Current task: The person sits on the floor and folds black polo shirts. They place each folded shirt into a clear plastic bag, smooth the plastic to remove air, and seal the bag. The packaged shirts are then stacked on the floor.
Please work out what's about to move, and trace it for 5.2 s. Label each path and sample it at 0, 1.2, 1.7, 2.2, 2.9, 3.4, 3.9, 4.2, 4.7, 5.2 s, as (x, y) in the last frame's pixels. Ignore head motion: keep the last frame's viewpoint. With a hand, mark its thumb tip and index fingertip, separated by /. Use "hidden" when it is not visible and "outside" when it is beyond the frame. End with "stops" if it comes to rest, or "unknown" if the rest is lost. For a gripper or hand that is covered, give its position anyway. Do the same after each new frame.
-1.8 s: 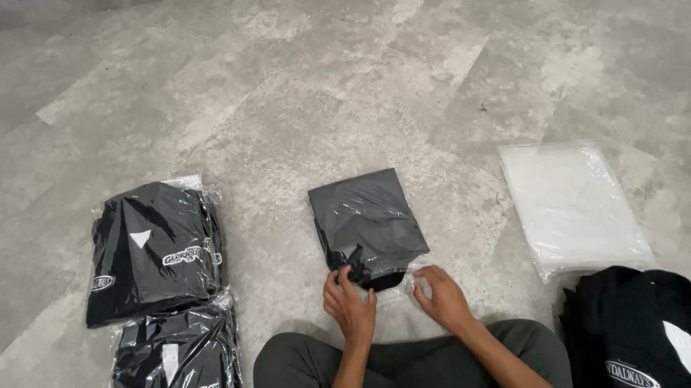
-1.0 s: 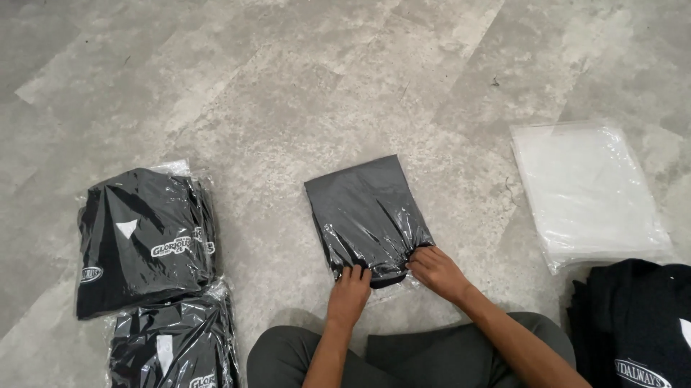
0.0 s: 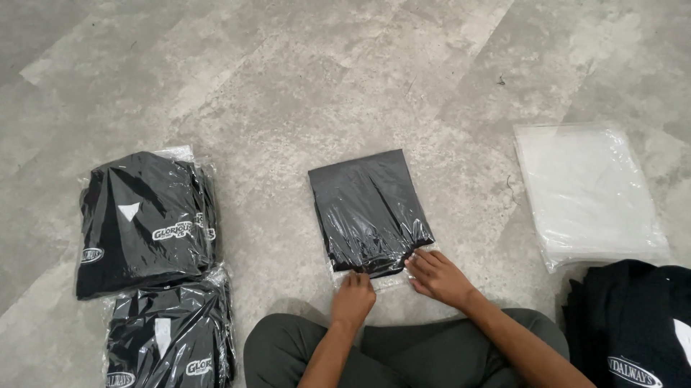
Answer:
left hand: (361, 290)/(364, 281) (364, 289)/(365, 286) (365, 286)/(363, 284) (362, 282)/(361, 278) (358, 276)/(353, 275) (345, 277)/(345, 277) (335, 272)/(328, 271) (334, 272)/(323, 271) (332, 273)/(315, 268) (329, 269)/(316, 271)
right hand: (409, 279)/(406, 263) (405, 287)/(409, 272) (410, 269)/(414, 269) (412, 266)/(415, 264) (411, 261)/(414, 262) (416, 256)/(420, 255) (423, 253)/(427, 250) (430, 252)/(431, 247) (433, 248)/(442, 242) (438, 245)/(447, 239)

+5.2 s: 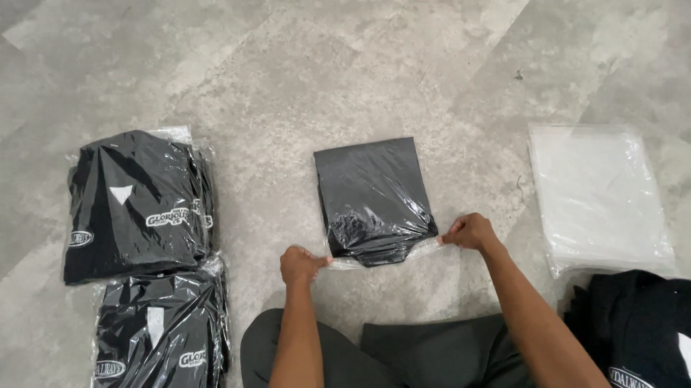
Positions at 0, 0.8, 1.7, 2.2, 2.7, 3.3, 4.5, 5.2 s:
black polo shirt in clear plastic bag: (375, 200) (373, 200) (372, 194) (373, 196) (373, 196) (373, 201) (351, 215) (325, 230)
left hand: (328, 261)/(315, 264) (386, 246)/(377, 212) (383, 248)/(376, 207) (382, 248)/(376, 207) (381, 248)/(375, 207) (368, 228)/(370, 199) (347, 223)/(342, 205) (255, 207)/(242, 189)
right hand: (441, 242)/(450, 237) (387, 251)/(385, 216) (380, 249)/(374, 207) (381, 247)/(373, 207) (381, 248)/(374, 208) (386, 222)/(380, 203) (365, 251)/(347, 242) (320, 286)/(323, 261)

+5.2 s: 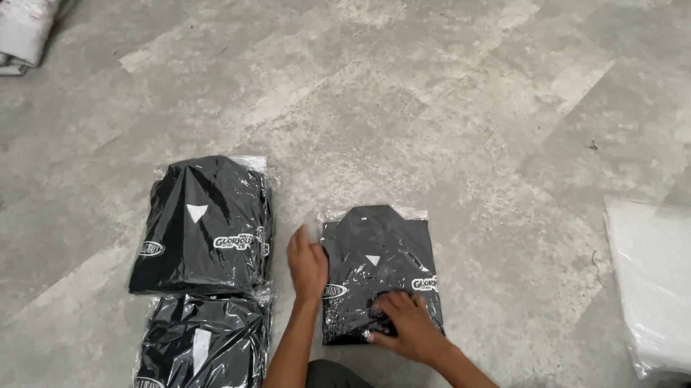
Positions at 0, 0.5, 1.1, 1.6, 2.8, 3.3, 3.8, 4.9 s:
black polo shirt in clear plastic bag: (380, 278) (377, 275) (376, 275) (377, 285) (165, 369) outside (189, 384) (196, 374)
left hand: (313, 243)/(302, 224) (375, 272)/(362, 237) (375, 270)/(362, 236) (334, 279)/(309, 270) outside/(90, 383) outside (152, 360)/(128, 339) (185, 364)/(176, 330)
right hand: (369, 339)/(374, 311) (370, 283)/(375, 247) (370, 282)/(376, 248) (411, 266)/(413, 270) (212, 331)/(225, 329) (235, 377)/outside (225, 366)/(256, 322) outside/(199, 338)

